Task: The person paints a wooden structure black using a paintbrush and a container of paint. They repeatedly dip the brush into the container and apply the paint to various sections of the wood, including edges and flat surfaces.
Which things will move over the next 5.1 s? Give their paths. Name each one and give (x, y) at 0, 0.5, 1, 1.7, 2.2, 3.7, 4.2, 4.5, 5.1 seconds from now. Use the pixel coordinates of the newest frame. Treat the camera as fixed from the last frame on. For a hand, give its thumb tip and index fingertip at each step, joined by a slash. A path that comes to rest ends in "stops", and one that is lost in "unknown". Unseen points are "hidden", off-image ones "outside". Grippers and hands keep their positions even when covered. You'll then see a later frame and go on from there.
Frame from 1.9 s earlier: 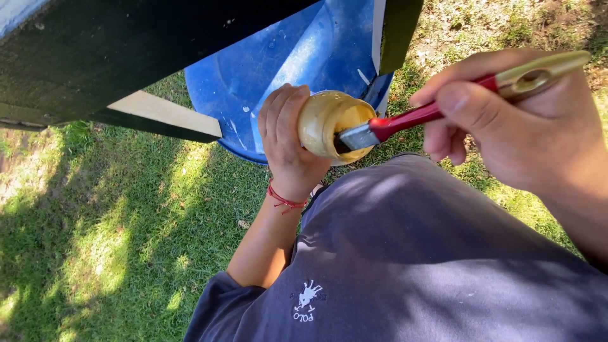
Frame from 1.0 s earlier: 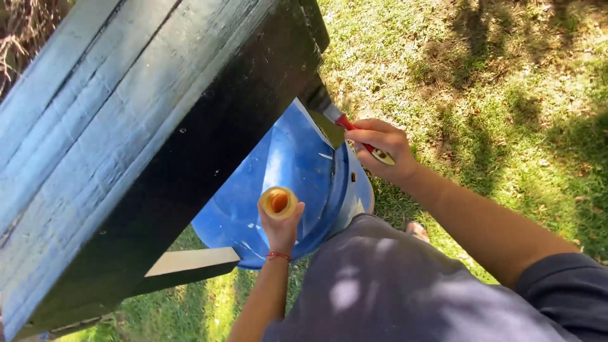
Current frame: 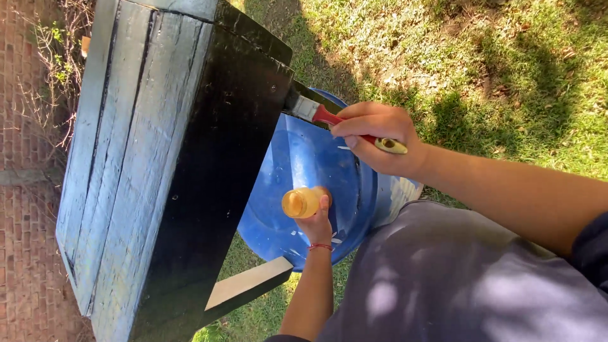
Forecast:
red-handled paintbrush: (336, 121) (356, 133) (359, 124) (337, 127) (381, 140) (386, 136) (364, 117) (392, 138) (383, 149)
right hand: (347, 136)/(332, 135) (365, 145)/(357, 148) (370, 139)/(359, 141) (345, 140)/(338, 144) (385, 149)/(379, 149) (390, 142)/(382, 141) (381, 129)/(369, 132) (400, 146)/(393, 144) (394, 161)/(392, 164)

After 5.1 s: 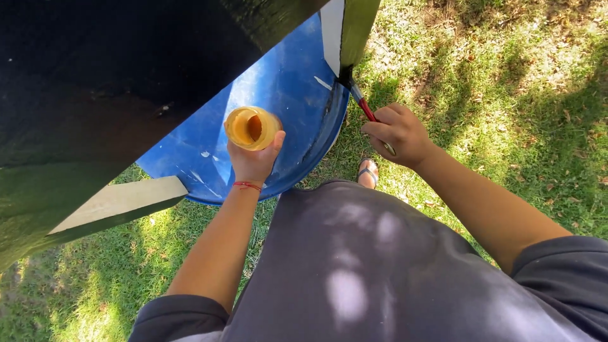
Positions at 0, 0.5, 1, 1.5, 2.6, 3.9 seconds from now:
red-handled paintbrush: (367, 110) (364, 110) (412, 69) (393, 103) (479, 80) outside
yellowish paint jar: (254, 128) (253, 128) (255, 128) (255, 128) (244, 136) (244, 141)
left hand: (284, 129)/(254, 119) (284, 129)/(254, 120) (284, 128)/(255, 120) (282, 129)/(254, 120) (273, 135)/(234, 121) (275, 137)/(236, 134)
right hand: (372, 129)/(367, 131) (368, 130)/(366, 132) (417, 99)/(406, 87) (394, 117)/(388, 111) (495, 82)/(493, 79) outside

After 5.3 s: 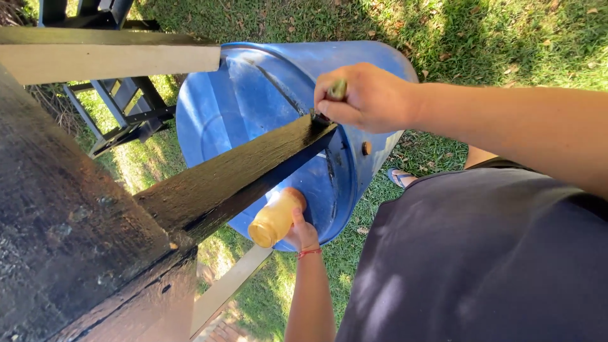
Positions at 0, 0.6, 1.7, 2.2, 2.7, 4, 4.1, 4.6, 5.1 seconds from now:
red-handled paintbrush: (328, 102) (334, 61) (344, 80) (366, 53) (359, 127) (350, 145) (357, 148) (325, 90) (345, 86)
right hand: (325, 105)/(325, 114) (331, 53)/(328, 65) (346, 64)/(345, 77) (376, 46)/(372, 55) (373, 134)/(365, 134) (372, 159)/(344, 144) (382, 164)/(354, 151) (338, 53)/(329, 82) (344, 67)/(344, 88)

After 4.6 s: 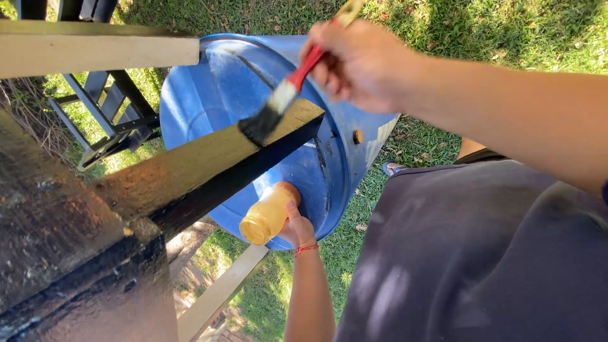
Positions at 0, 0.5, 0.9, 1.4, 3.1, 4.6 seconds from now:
red-handled paintbrush: (304, 68) (326, 66) (331, 69) (344, 45) (342, 53) (552, 64)
yellowish paint jar: (269, 214) (271, 213) (270, 214) (270, 218) (270, 213) (275, 201)
left hand: (289, 200)/(264, 208) (291, 200)/(263, 207) (290, 202)/(266, 207) (290, 206)/(263, 212) (289, 204)/(267, 211) (294, 194)/(271, 191)
right hand: (315, 28)/(307, 60) (323, 45)/(326, 68) (324, 51)/(333, 72) (351, 32)/(343, 48) (339, 29)/(339, 48) (554, 65)/(545, 72)

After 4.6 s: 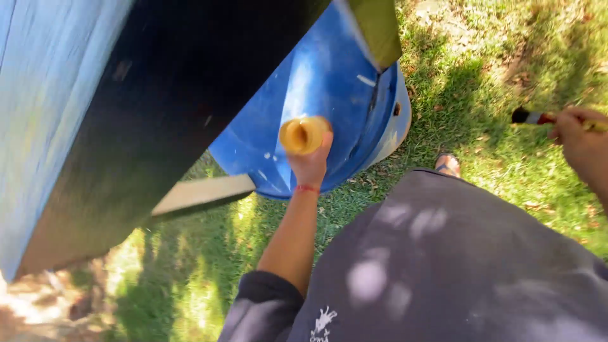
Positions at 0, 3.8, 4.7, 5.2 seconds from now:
red-handled paintbrush: (561, 120) (388, 215) (522, 218) outside
yellowish paint jar: (305, 135) outside (297, 180) (262, 260)
left hand: (329, 133)/(305, 123) outside (312, 180)/(271, 174) (265, 247)/(220, 271)
right hand: (563, 120)/(553, 125) (416, 261)/(412, 223) (600, 216)/(534, 211) outside

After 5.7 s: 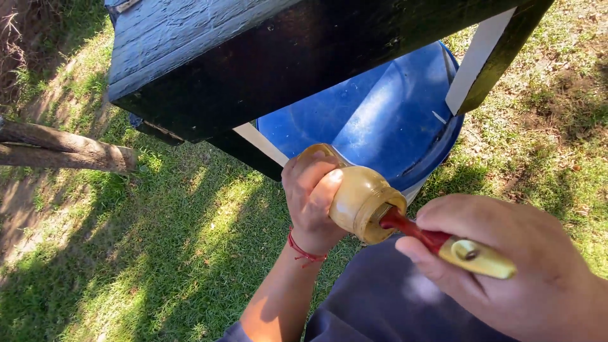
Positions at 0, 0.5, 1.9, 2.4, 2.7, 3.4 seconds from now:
red-handled paintbrush: (418, 234) (407, 235) (331, 311) (343, 277) (343, 275) (263, 188)
yellowish paint jar: (355, 195) (338, 197) (294, 241) (272, 238) (264, 245) (162, 209)
left hand: (360, 183)/(339, 178) (348, 185)/(318, 180) (310, 254)/(282, 218) (295, 239)/(255, 217) (284, 243)/(239, 227) (189, 216)/(150, 186)
right hand: (406, 250)/(422, 226) (401, 244)/(411, 220) outside/(318, 338) (366, 297)/(360, 297) (354, 300)/(342, 278) (260, 196)/(258, 200)

